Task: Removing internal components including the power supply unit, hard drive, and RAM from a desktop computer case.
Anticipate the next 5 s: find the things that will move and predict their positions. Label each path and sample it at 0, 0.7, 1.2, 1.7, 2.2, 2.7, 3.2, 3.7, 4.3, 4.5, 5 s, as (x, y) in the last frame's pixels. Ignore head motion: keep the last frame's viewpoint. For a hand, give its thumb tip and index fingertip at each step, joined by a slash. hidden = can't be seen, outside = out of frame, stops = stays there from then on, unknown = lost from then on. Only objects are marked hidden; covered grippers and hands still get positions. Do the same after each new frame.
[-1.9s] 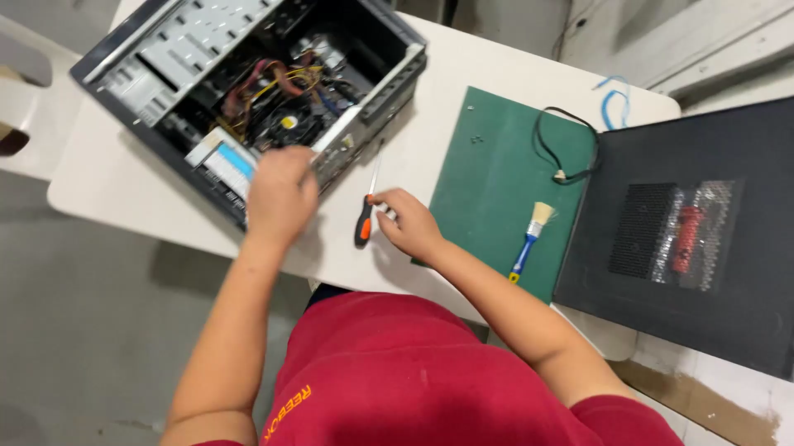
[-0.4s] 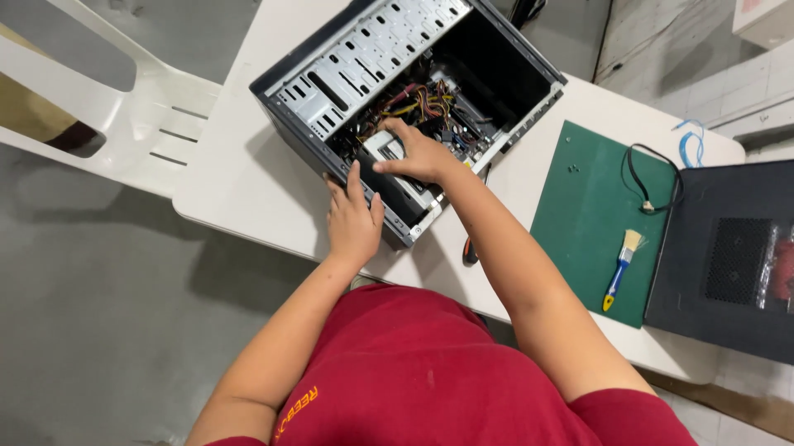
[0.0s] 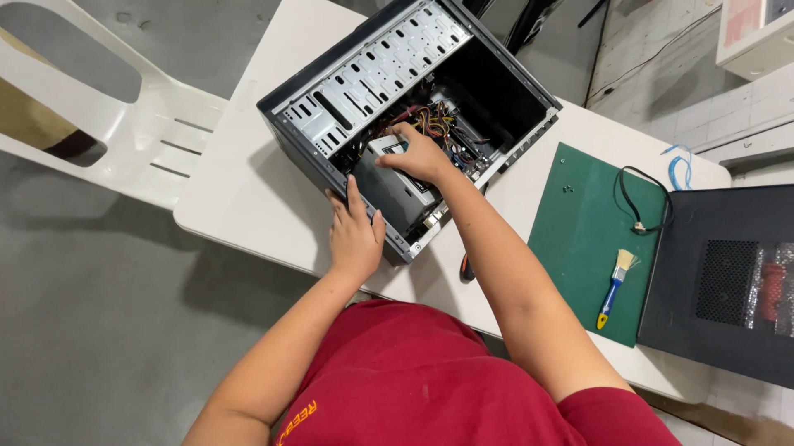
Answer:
gray power supply unit with wires: (397, 181) (438, 144) (527, 232) (573, 307) (660, 359) (630, 337) (613, 330) (614, 328) (608, 333) (602, 324) (576, 301)
left hand: (375, 213)/(348, 180) (376, 215)/(344, 180) (423, 207)/(407, 128) (527, 179)/(517, 173) (462, 249)/(457, 247) (437, 268)/(429, 264) (421, 245)/(410, 239) (472, 274)/(474, 274) (425, 268)/(417, 251) (423, 266)/(412, 255) (504, 271)/(490, 270)
right hand: (373, 162)/(387, 133) (456, 78)/(471, 97) (595, 188)/(527, 145) (637, 236)/(575, 182) (591, 259)/(551, 218) (667, 276)/(606, 221) (677, 306)/(615, 248) (671, 323)/(615, 274) (672, 318)/(621, 274) (664, 309)/(614, 266) (614, 316)/(591, 266)

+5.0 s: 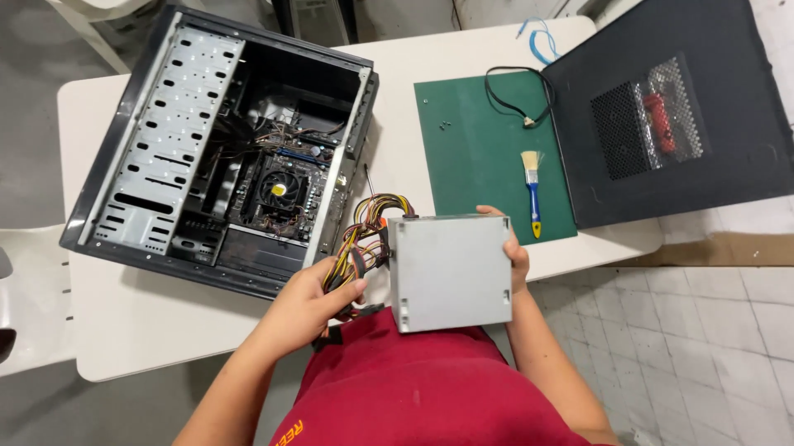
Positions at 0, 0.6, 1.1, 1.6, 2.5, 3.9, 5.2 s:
gray power supply unit with wires: (450, 273) (496, 216) (511, 179) (510, 179) (546, 104) (531, 91) (578, 46)
black SATA cable: (517, 94) (517, 94) (517, 94) (483, 118) (553, 18) (544, 18) (633, 70)
left hand: (363, 288)/(356, 290) (493, 215)/(459, 229) (531, 165)/(476, 195) (511, 184)/(466, 216) (536, 166)/(523, 170) (507, 144)/(506, 153) (588, 58)/(604, 53)
right hand: (512, 250)/(478, 208) (495, 230)/(512, 169) (503, 146)/(506, 121) (501, 143)/(500, 145) (563, 118)/(570, 75) outside (578, 97)/(577, 52)

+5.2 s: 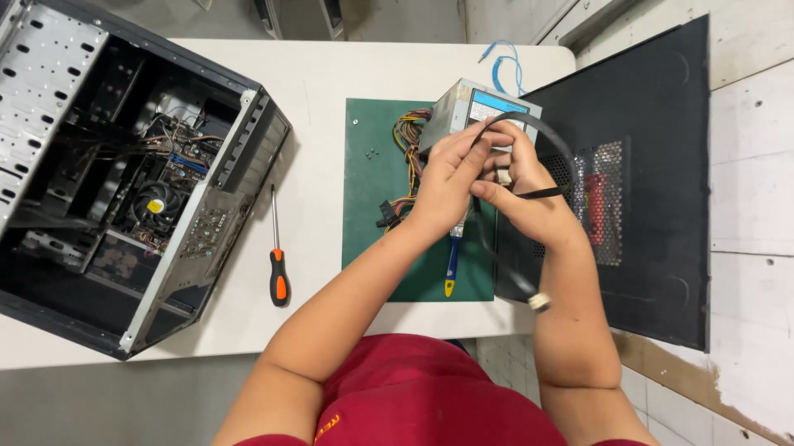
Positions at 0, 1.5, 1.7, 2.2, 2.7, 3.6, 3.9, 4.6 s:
gray power supply unit with wires: (478, 121) (473, 119) (466, 112) (464, 111) (472, 112) stops
black SATA cable: (536, 167) (521, 138) (492, 128) (467, 110) (574, 133) (515, 131) (511, 121) (506, 163)
left hand: (484, 141)/(509, 136) (408, 149)/(407, 154) (408, 150)/(406, 156) (429, 189)/(395, 164) (440, 195)/(408, 187) (483, 206)/(454, 207) (470, 231)/(450, 230) (394, 265)/(387, 254)
right hand: (470, 182)/(490, 120) (494, 157)/(525, 113) (493, 139)/(513, 114) (486, 129)/(498, 101) (545, 107)/(546, 98) (501, 175)/(541, 130) (505, 157)/(541, 127) (472, 208)/(477, 191)

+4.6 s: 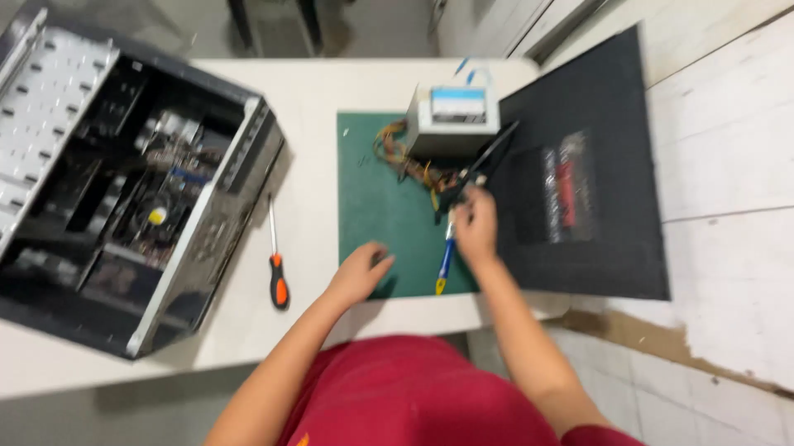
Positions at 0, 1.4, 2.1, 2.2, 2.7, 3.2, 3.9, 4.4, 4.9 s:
open black computer case: (124, 180) (84, 184) (82, 193) (86, 209) (106, 233) (81, 242) stops
orange and black screwdriver: (275, 256) (328, 239) (228, 256) (228, 256) hidden hidden hidden hidden (266, 180)
black SATA cable: (490, 151) (445, 172) stops
left hand: (394, 258)/(386, 251) outside outside outside outside outside (83, 208)/(144, 212) (100, 191)/(162, 189) (110, 192)/(166, 190)
right hand: (462, 205)/(466, 190) (326, 249)/(334, 230) (252, 202)/(245, 173) (248, 230)/(247, 204) (269, 323)/(284, 292) (204, 258)/(199, 249) (157, 218)/(190, 211) (339, 229)/(348, 214) (282, 201)/(280, 170)

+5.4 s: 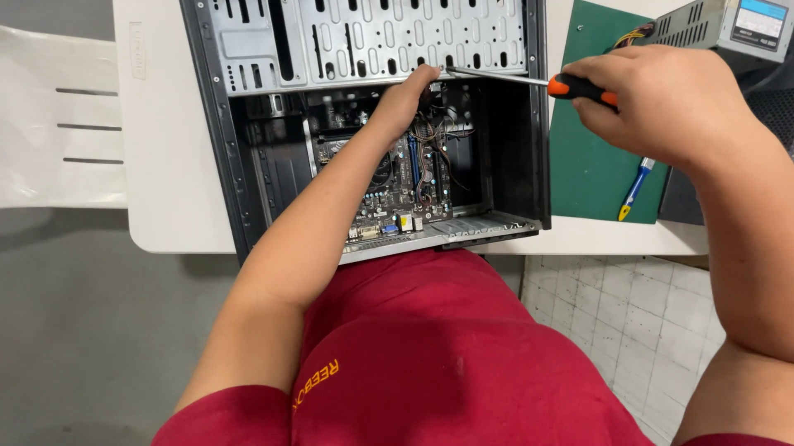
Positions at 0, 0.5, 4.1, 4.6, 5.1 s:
orange and black screwdriver: (556, 85) (549, 86) hidden hidden (504, 2)
left hand: (437, 70)/(428, 73) (436, 71)/(430, 78) (432, 41)/(418, 54) (428, 47)/(420, 48) (449, 80)/(412, 83)

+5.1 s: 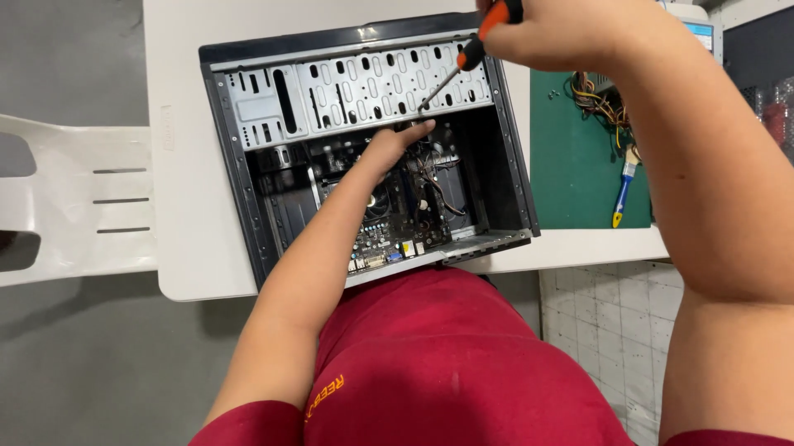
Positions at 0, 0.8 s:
right hand: (502, 37)/(495, 27) (519, 46)/(474, 31)

